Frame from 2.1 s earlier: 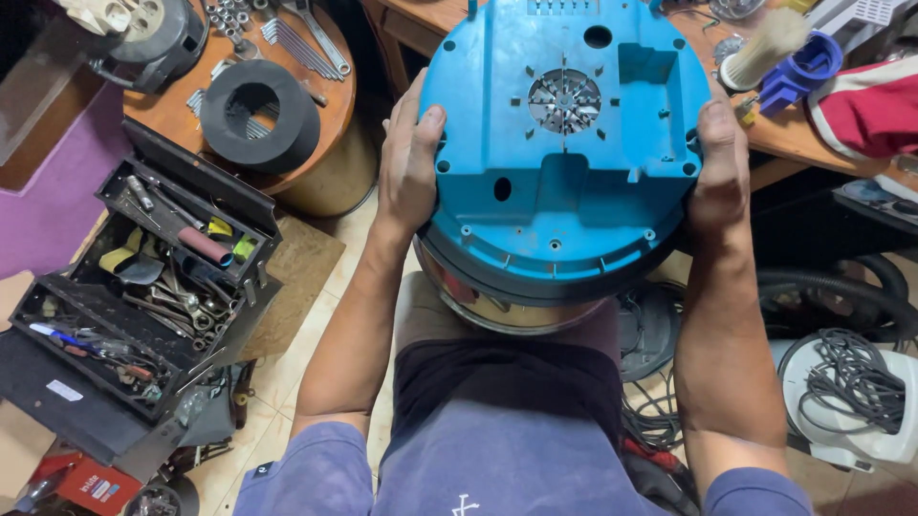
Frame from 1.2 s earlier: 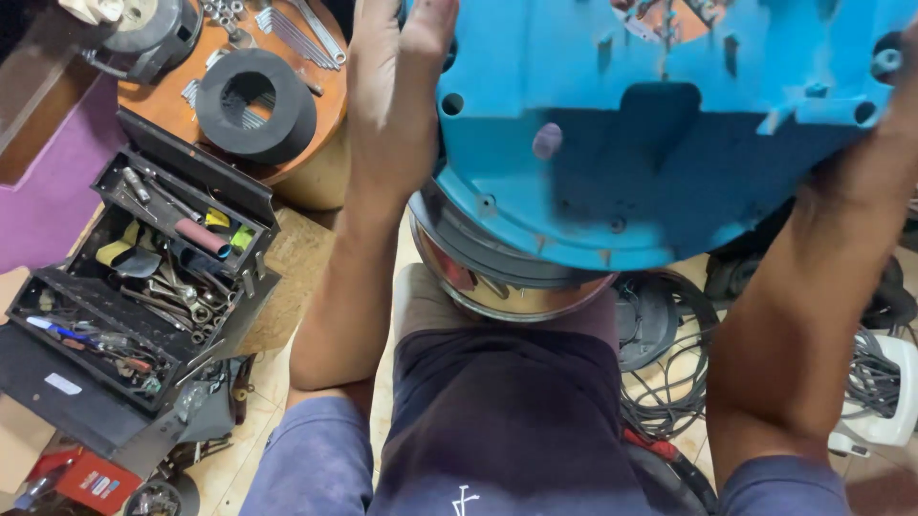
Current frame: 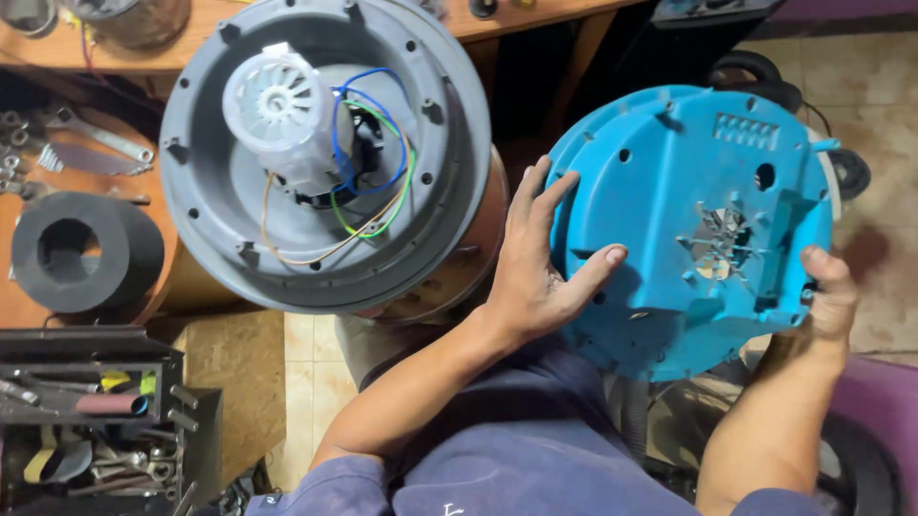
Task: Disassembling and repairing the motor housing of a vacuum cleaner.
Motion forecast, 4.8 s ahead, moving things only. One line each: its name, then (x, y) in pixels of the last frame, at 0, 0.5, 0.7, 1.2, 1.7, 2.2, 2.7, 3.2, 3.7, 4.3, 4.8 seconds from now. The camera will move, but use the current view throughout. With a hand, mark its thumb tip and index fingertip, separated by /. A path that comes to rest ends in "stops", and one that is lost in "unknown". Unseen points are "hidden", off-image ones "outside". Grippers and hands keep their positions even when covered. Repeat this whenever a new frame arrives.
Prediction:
round blue plastic motor cover: (691, 232) (825, 315) (891, 404) (896, 431) outside hidden hidden hidden hidden hidden hidden
left hand: (617, 256)/(573, 177) (793, 295)/(775, 218) (846, 368)/(855, 297) (830, 412)/(853, 347) (853, 358)/(879, 316) (632, 267)/(637, 209) (352, 306)/(325, 288) (332, 311)/(305, 296) (478, 390)/(469, 383) (469, 328)/(467, 319) (486, 293)/(481, 285)
right hand: (819, 260)/(801, 232) outside outside outside outside (657, 209)/(664, 167) (510, 221)/(474, 196) (481, 192)/(455, 167) (550, 319)/(545, 313) (502, 301)/(500, 290) (477, 286)/(479, 274)

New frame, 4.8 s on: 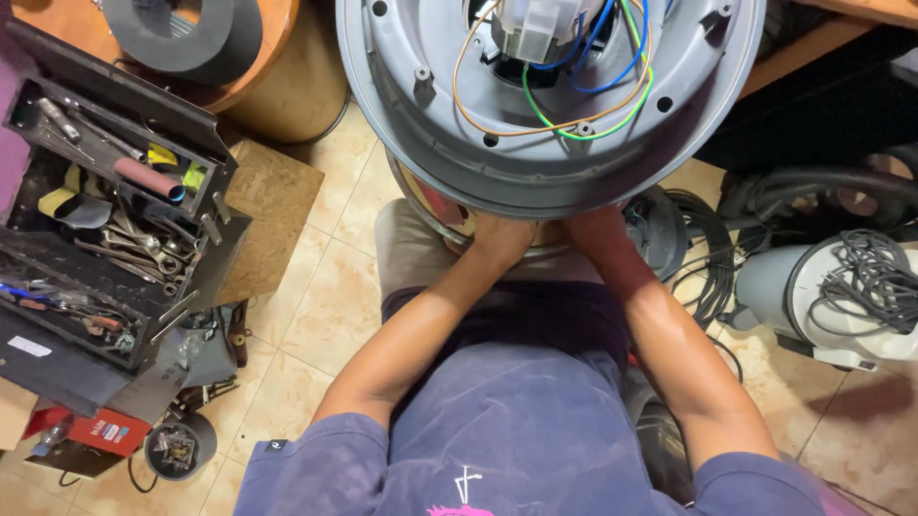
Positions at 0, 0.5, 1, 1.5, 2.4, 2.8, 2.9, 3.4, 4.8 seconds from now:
small clear-handled tester screwdriver: hidden hidden hidden hidden hidden hidden hidden (526, 261) (612, 242)
left hand: (549, 208)/(548, 197) (536, 221)/(535, 213) (536, 232)/(539, 225) (517, 227)/(527, 236) (514, 240)/(524, 246) (512, 242)/(519, 247) (512, 243)/(519, 246) (500, 251)/(507, 251) (547, 221)/(545, 244)
right hand: (541, 197)/(548, 188) (579, 211)/(577, 203) (545, 224)/(549, 230) (570, 233)/(577, 221) (551, 269)/(544, 266) (535, 262)/(532, 273) (532, 264)/(531, 278) (536, 278)/(533, 288) (564, 263)/(569, 245)

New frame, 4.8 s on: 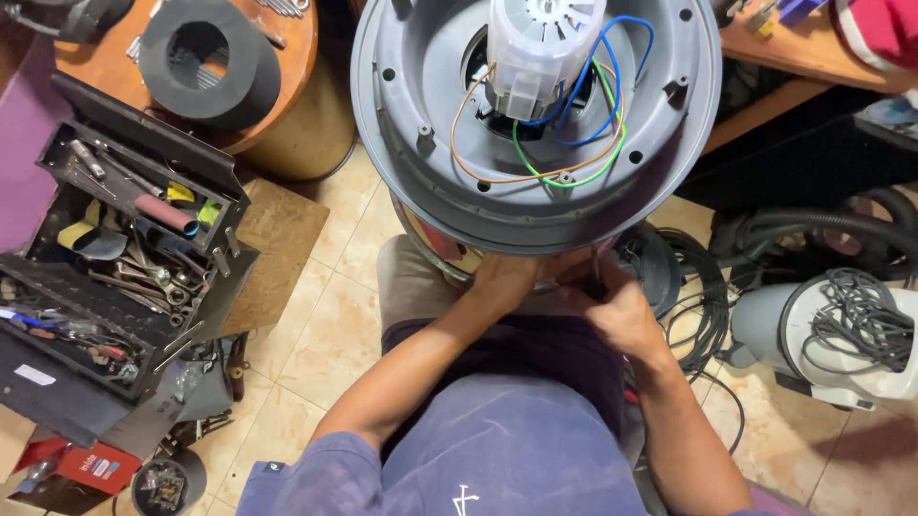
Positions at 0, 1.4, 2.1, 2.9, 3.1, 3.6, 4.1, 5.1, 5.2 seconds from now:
small clear-handled tester screwdriver: (598, 275) outside outside outside outside stops
left hand: (537, 255)/(535, 276) (470, 90)/(467, 82) (452, 101)/(462, 108) (452, 101)/(463, 105) (454, 100)/(459, 110) (457, 103)/(455, 109) stops
right hand: (553, 294)/(558, 277) (545, 22)/outside outside outside outside outside stops

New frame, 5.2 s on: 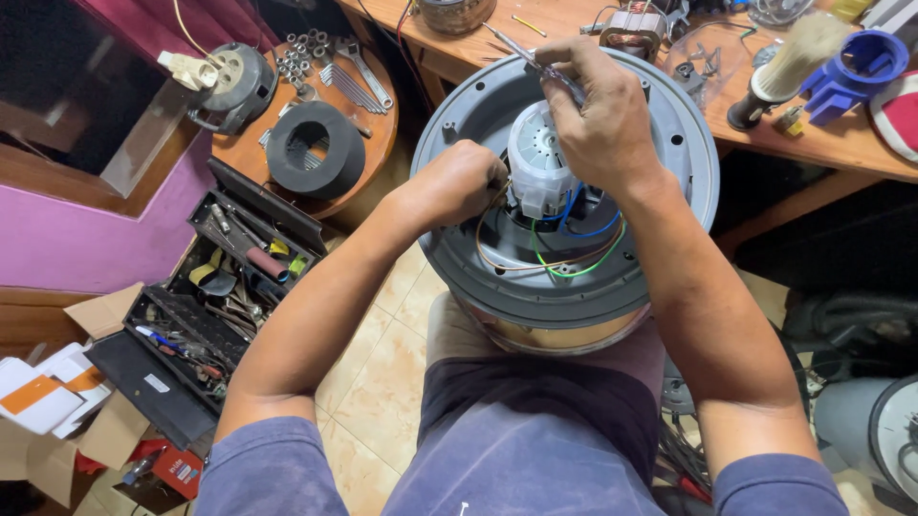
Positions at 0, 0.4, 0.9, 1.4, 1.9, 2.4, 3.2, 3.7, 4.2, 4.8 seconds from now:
small clear-handled tester screwdriver: (541, 67) (533, 76) (522, 172) (533, 176) (535, 165) (530, 174) (523, 198) stops
left hand: (489, 196)/(490, 197) (489, 200)/(488, 198) (502, 196)/(501, 195) (505, 195)/(501, 193) (498, 196)/(498, 197) (499, 192)/(495, 205) stops
right hand: (549, 86)/(541, 58) (545, 98)/(531, 72) (544, 176)/(524, 162) (552, 181)/(534, 168) (554, 173)/(535, 164) (552, 179)/(531, 169) (545, 199)/(524, 189) stops

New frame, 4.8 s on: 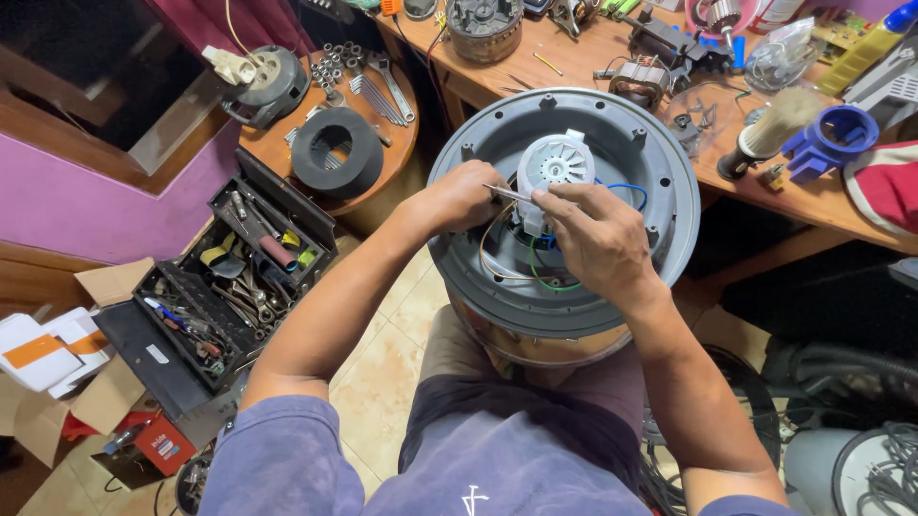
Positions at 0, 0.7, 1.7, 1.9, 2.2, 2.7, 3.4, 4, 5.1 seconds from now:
small clear-handled tester screwdriver: (531, 199) (548, 176) (511, 179) (506, 182) (496, 197) hidden hidden hidden hidden
left hand: (494, 209)/(496, 213) (482, 194)/(485, 184) (498, 210)/(510, 198) (499, 213)/(510, 198) (504, 211)/(515, 191) (504, 211)/(517, 178) (500, 209)/(514, 175) stops
right hand: (549, 206)/(532, 195) (553, 186)/(550, 163) (503, 180)/(508, 163) (507, 180)/(506, 166) (507, 181)/(502, 172) (491, 182)/(495, 156) (491, 170)/(479, 146) (497, 180)/(481, 147) (486, 190)/(489, 158)

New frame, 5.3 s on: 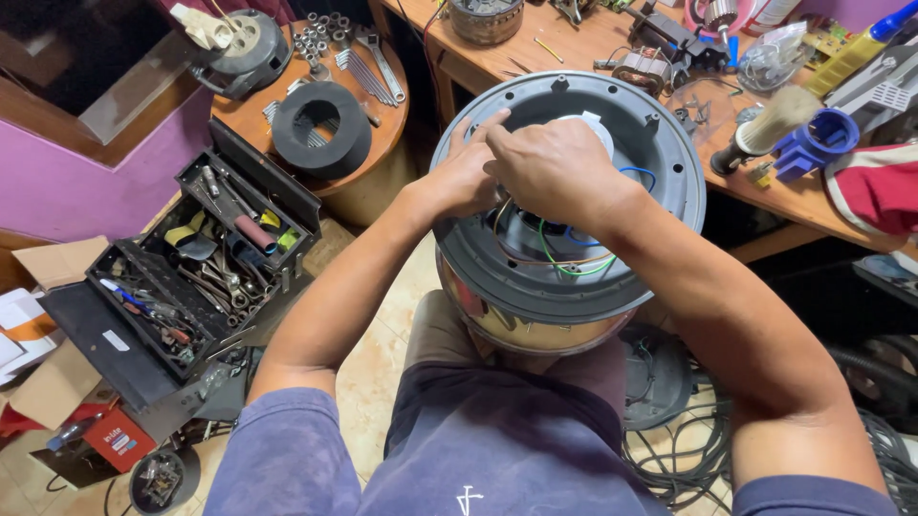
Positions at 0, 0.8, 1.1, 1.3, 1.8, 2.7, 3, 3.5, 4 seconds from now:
small clear-handled tester screwdriver: hidden (493, 173) (498, 179) hidden hidden (500, 148) (498, 148) (503, 146) (491, 166)
left hand: (499, 194)/(523, 155) (508, 197)/(517, 177) (506, 190)/(508, 170) (516, 187)/(505, 161) (506, 168)/(488, 166) (516, 166)/(505, 143) (514, 164)/(505, 145) (509, 165)/(506, 146) (507, 173)/(508, 159)
right hand: (511, 161)/(506, 119) (505, 164)/(521, 141) (501, 170)/(512, 152) (493, 164)/(512, 144) (501, 169)/(497, 142) (565, 268)/(531, 242) (571, 261)/(543, 250) (517, 168)/(501, 110) (492, 144)/(509, 141)

